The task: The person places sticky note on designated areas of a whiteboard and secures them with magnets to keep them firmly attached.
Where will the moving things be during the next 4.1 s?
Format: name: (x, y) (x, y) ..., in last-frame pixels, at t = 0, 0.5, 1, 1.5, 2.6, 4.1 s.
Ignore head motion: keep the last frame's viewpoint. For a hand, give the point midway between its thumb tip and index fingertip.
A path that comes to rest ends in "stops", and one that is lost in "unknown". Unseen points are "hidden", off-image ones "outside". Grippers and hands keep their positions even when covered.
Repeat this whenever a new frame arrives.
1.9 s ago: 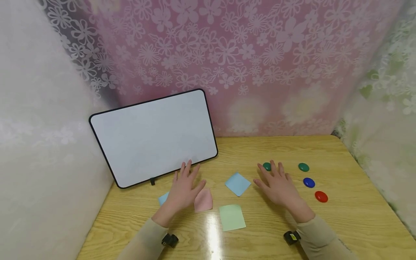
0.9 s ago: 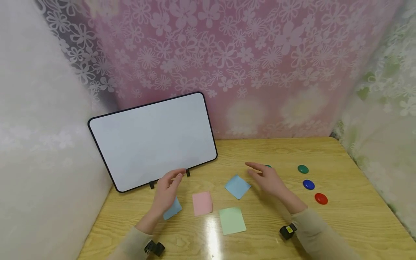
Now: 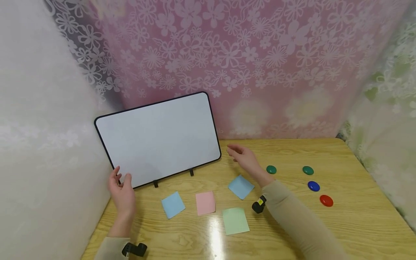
black-framed whiteboard: (160, 141) (160, 141) (160, 141) (160, 141) (160, 141) (193, 137)
left hand: (129, 169) (123, 173) (120, 173) (122, 175) (124, 177) (152, 165)
right hand: (232, 147) (225, 139) (222, 136) (222, 138) (222, 139) (251, 147)

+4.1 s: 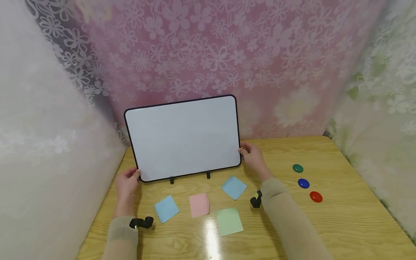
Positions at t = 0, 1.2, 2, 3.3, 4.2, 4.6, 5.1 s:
black-framed whiteboard: (185, 139) (194, 137) stops
left hand: (144, 168) (152, 163) (152, 163) (150, 161) (165, 186) (168, 196) (169, 201)
right hand: (243, 147) (252, 148) (251, 149) (254, 150) (265, 164) (266, 167) (264, 168)

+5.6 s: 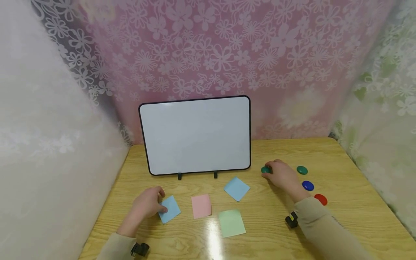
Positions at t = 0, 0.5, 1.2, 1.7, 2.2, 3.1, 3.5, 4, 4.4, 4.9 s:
blue sticky note: (169, 209) (169, 209) (169, 209) (169, 209) (169, 209) (168, 209) (169, 209) (169, 209) (168, 208) (172, 194)

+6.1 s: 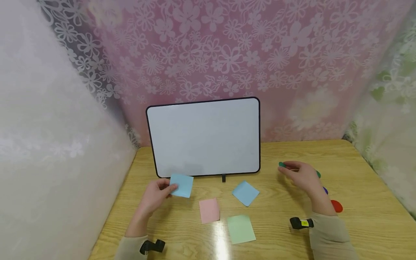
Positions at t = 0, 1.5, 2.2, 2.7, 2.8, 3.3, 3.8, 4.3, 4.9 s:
blue sticky note: (181, 186) (174, 159) (178, 150) (177, 144) (177, 142) (172, 131) (171, 129) (169, 126) (166, 123)
round green magnet: (283, 165) (229, 158) (215, 140) (202, 136) (198, 136) (183, 124) (176, 119) (174, 117) (169, 116)
left hand: (182, 186) (175, 163) (179, 155) (179, 146) (178, 144) (173, 131) (173, 129) (171, 126) (169, 122)
right hand: (284, 165) (231, 160) (218, 142) (205, 137) (202, 137) (186, 126) (179, 120) (177, 117) (173, 116)

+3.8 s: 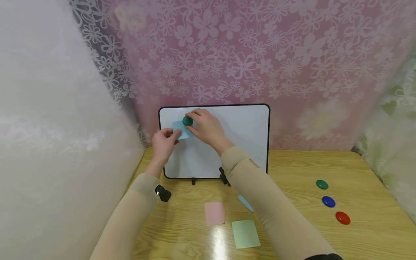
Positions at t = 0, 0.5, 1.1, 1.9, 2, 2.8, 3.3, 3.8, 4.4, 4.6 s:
round green magnet: (188, 121) (186, 118) (181, 117) stops
left hand: (185, 131) (183, 127) (180, 124) (181, 124) (181, 123) (180, 124) (178, 125) (175, 126) stops
right hand: (191, 122) (189, 119) (185, 118) (184, 116) (184, 116) (185, 117) (188, 118) (193, 119) (196, 122) (196, 123)

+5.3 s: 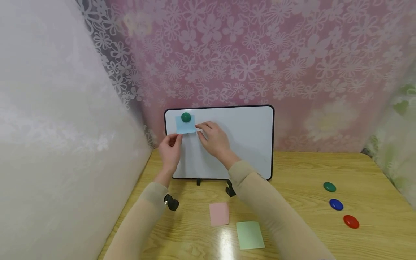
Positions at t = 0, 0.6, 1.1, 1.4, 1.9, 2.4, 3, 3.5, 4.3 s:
left hand: (185, 134) (191, 143) (195, 148) (197, 151) (201, 156) (207, 159) (210, 166) (215, 173) (224, 189)
right hand: (202, 130) (211, 133) (215, 137) (217, 138) (218, 140) (221, 143) (226, 148) (229, 152) (238, 159)

